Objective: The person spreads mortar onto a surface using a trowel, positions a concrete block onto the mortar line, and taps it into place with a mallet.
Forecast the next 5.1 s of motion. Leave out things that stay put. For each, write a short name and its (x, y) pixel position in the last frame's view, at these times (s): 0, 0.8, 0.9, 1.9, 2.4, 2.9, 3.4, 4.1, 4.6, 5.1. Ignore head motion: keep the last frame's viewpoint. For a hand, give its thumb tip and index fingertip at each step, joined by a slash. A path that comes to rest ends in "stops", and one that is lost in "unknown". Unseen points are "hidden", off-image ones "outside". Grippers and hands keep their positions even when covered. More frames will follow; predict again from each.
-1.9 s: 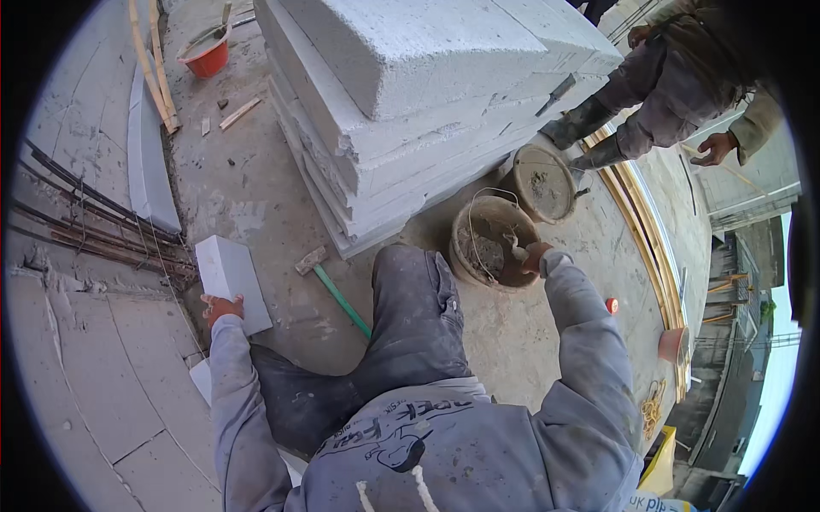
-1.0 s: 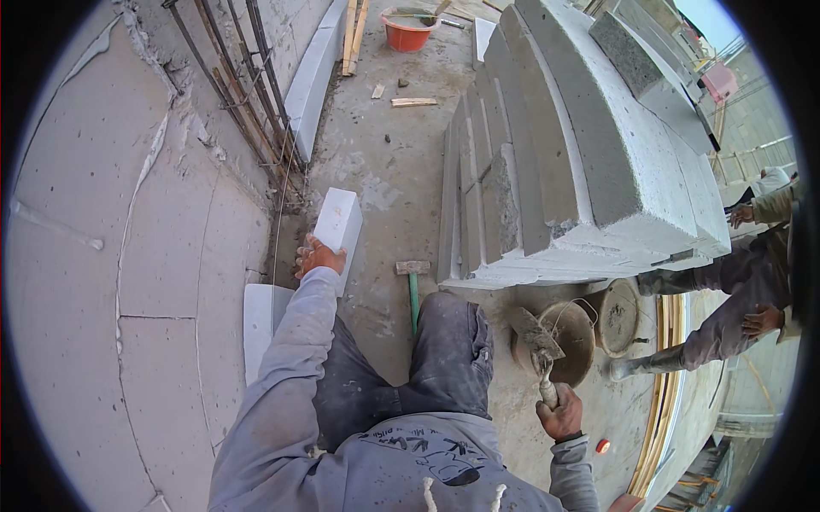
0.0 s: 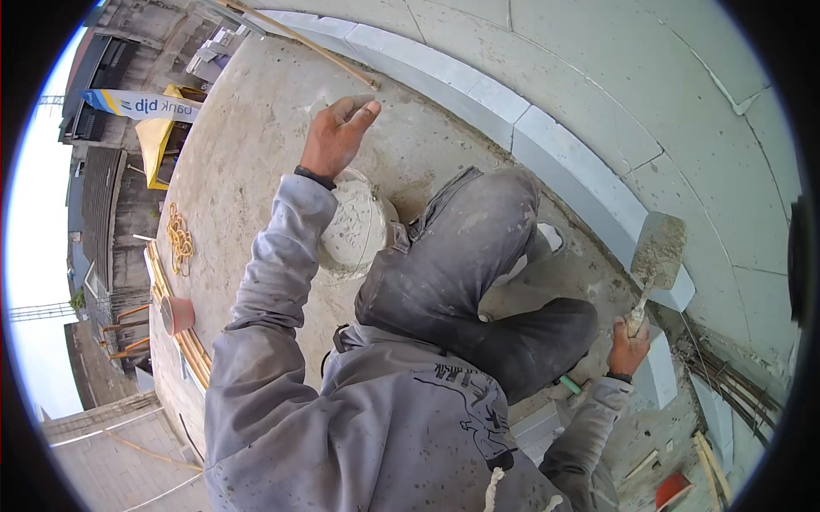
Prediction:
metal trowel with wooden handle: (651, 275) (343, 162) (336, 178) (340, 214) (348, 209) (378, 171) (593, 265) (612, 385) (630, 421) (638, 426)
left hand: (377, 108)/(371, 99) (365, 280)/(358, 279) (362, 273)/(357, 272) (345, 167)/(337, 143) (367, 165)/(357, 140) (359, 170)/(357, 147) (562, 81)/(567, 46) (721, 311)/(733, 284) (657, 358)/(686, 337) (633, 359)/(669, 352)
right hand: (619, 321)/(629, 319) (381, 165)/(385, 154) (367, 174)/(371, 168) (364, 205)/(372, 196) (386, 205)/(391, 195) (439, 202)/(447, 200) (577, 322)/(579, 319) (577, 398)/(576, 396) (602, 423)/(600, 421) (619, 423)/(613, 421)

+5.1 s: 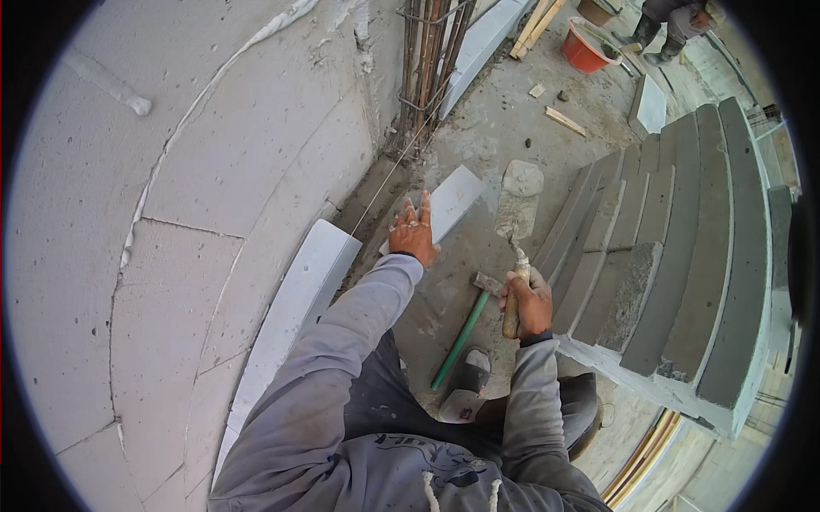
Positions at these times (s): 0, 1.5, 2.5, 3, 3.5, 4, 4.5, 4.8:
metal trowel with wooden handle: (516, 230) (422, 242) (378, 250) (369, 234) (371, 241) (413, 232) (391, 213) (376, 239)
short white concrete block: (438, 210) (516, 210) stops
left hand: (437, 246)/(420, 192) (387, 287)/(380, 266) (153, 242)/(143, 234) (148, 245)/(144, 239) (155, 241)/(149, 234) (148, 246)/(143, 239) stops
right hand: (512, 273)/(511, 277) (428, 286)/(434, 277) (413, 292)/(411, 273) (397, 273)/(399, 251) (400, 284)/(398, 260) (426, 274)/(432, 253) (397, 251)/(405, 238) (381, 283)/(391, 262)

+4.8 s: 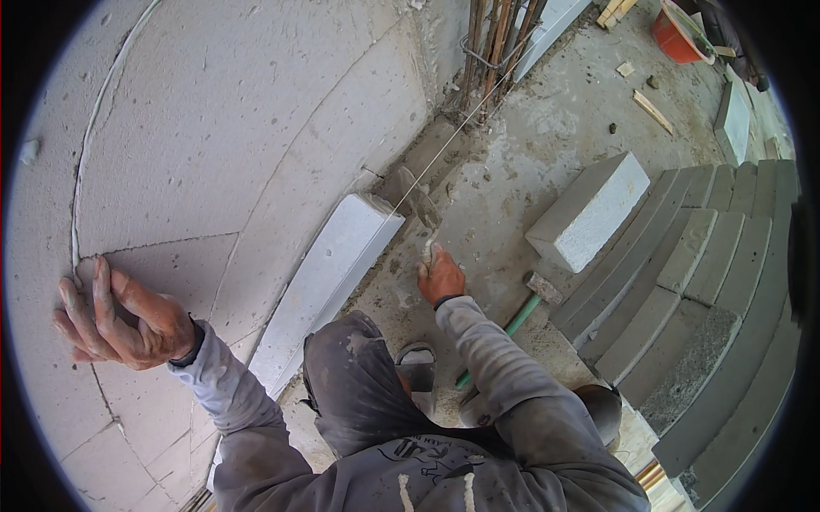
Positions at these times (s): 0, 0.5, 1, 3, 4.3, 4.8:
metal trowel with wooden handle: (423, 215) (430, 259) (429, 217) (432, 186) (475, 160) (436, 219)
right hand: (422, 267)/(437, 244) (445, 319)/(450, 290) (458, 260)/(461, 258) (437, 224)/(449, 220) (502, 193)/(505, 184) (471, 245)/(475, 233)

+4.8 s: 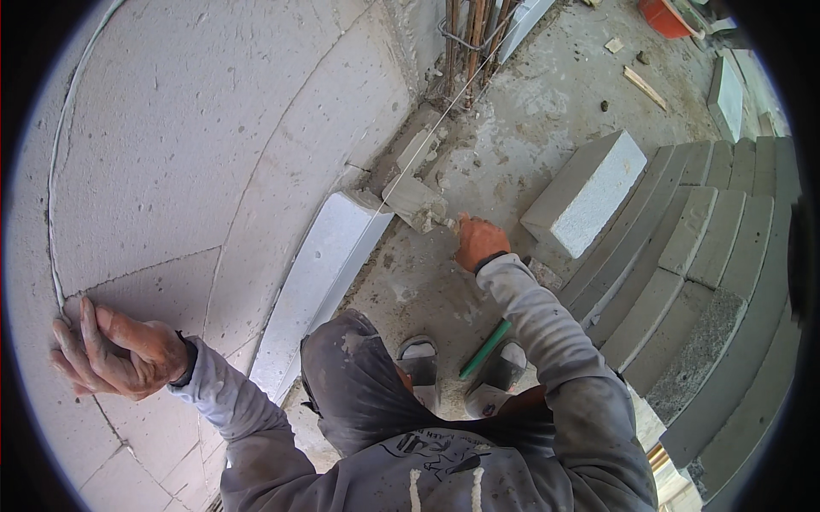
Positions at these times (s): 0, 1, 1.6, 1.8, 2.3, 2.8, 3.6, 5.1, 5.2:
metal trowel with wooden handle: (425, 210) (421, 249) (460, 221) (441, 236) (435, 244) (430, 201) (467, 145) (463, 173) (459, 160)
right hand: (463, 235)/(466, 222) (421, 283)/(426, 280) (465, 246)/(468, 249) (444, 264)/(448, 265) (435, 271)/(436, 274) (470, 222)/(471, 210) (501, 165)/(506, 166) (484, 216)/(493, 206) (480, 200)/(487, 191)

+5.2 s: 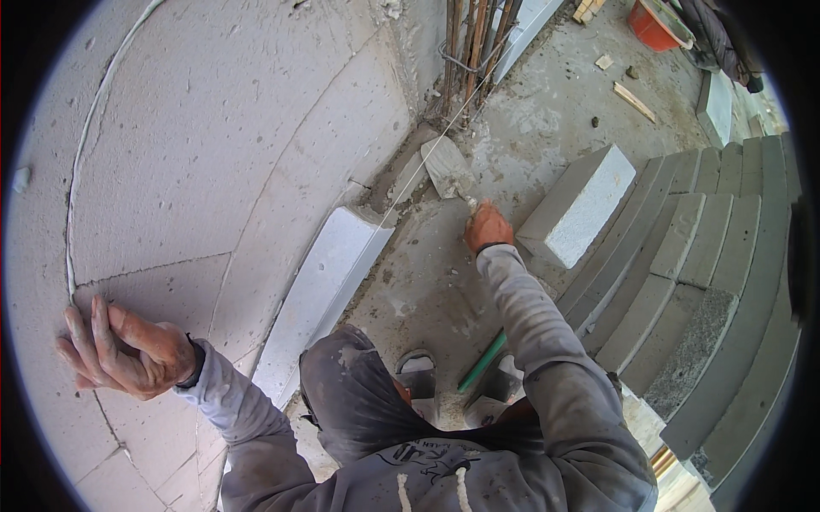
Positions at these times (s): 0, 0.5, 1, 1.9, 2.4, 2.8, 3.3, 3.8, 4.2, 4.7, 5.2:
metal trowel with wooden handle: (455, 178) (443, 248) (465, 265) (408, 270) (466, 244) (385, 236) (441, 256) (422, 245) (421, 245) (457, 276) (590, 452)
left hand: (108, 310)/(100, 294) (112, 299)/(108, 291) (134, 286)/(128, 285) (125, 277)/(122, 279) (117, 282)/(112, 282) (112, 286)/(110, 280) (115, 284)/(112, 283) (125, 270)/(113, 272) (134, 262)/(107, 265) (133, 252)/(106, 253) (129, 203)/(102, 212)
right hand: (475, 216)/(482, 207) (472, 277)/(479, 266) (469, 301)/(467, 309) (438, 306)/(445, 307) (435, 281)/(441, 280) (365, 287)/(368, 285) (440, 317)/(452, 300) (467, 255)/(462, 238) (462, 256)/(452, 232) (510, 303)/(514, 284) (575, 507)/(589, 493)

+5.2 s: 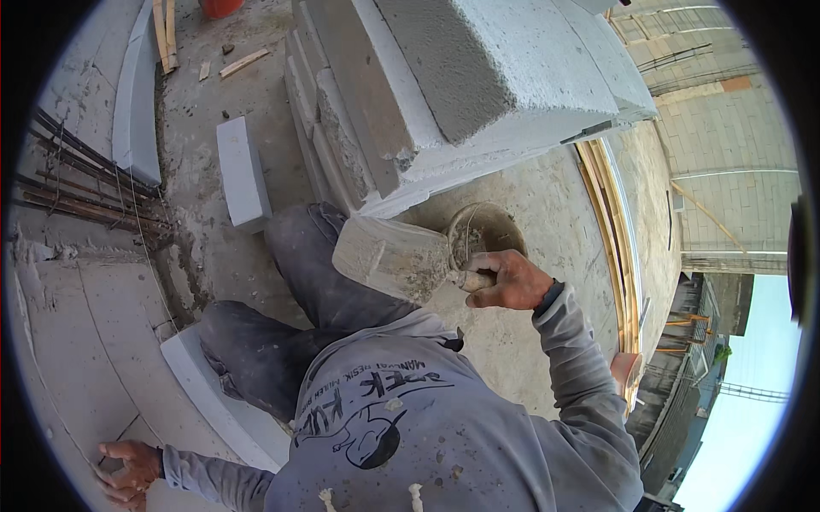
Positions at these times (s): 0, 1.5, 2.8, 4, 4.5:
metal trowel with wooden handle: (410, 266) (248, 461) (439, 485) (457, 482) (470, 485)
left hand: (97, 439)/(95, 458) outside outside outside outside
right hand: (472, 303)/(472, 281) (261, 426)/(246, 423) (419, 479)/(413, 486) (454, 496)/(451, 494) (482, 496)/(479, 495)

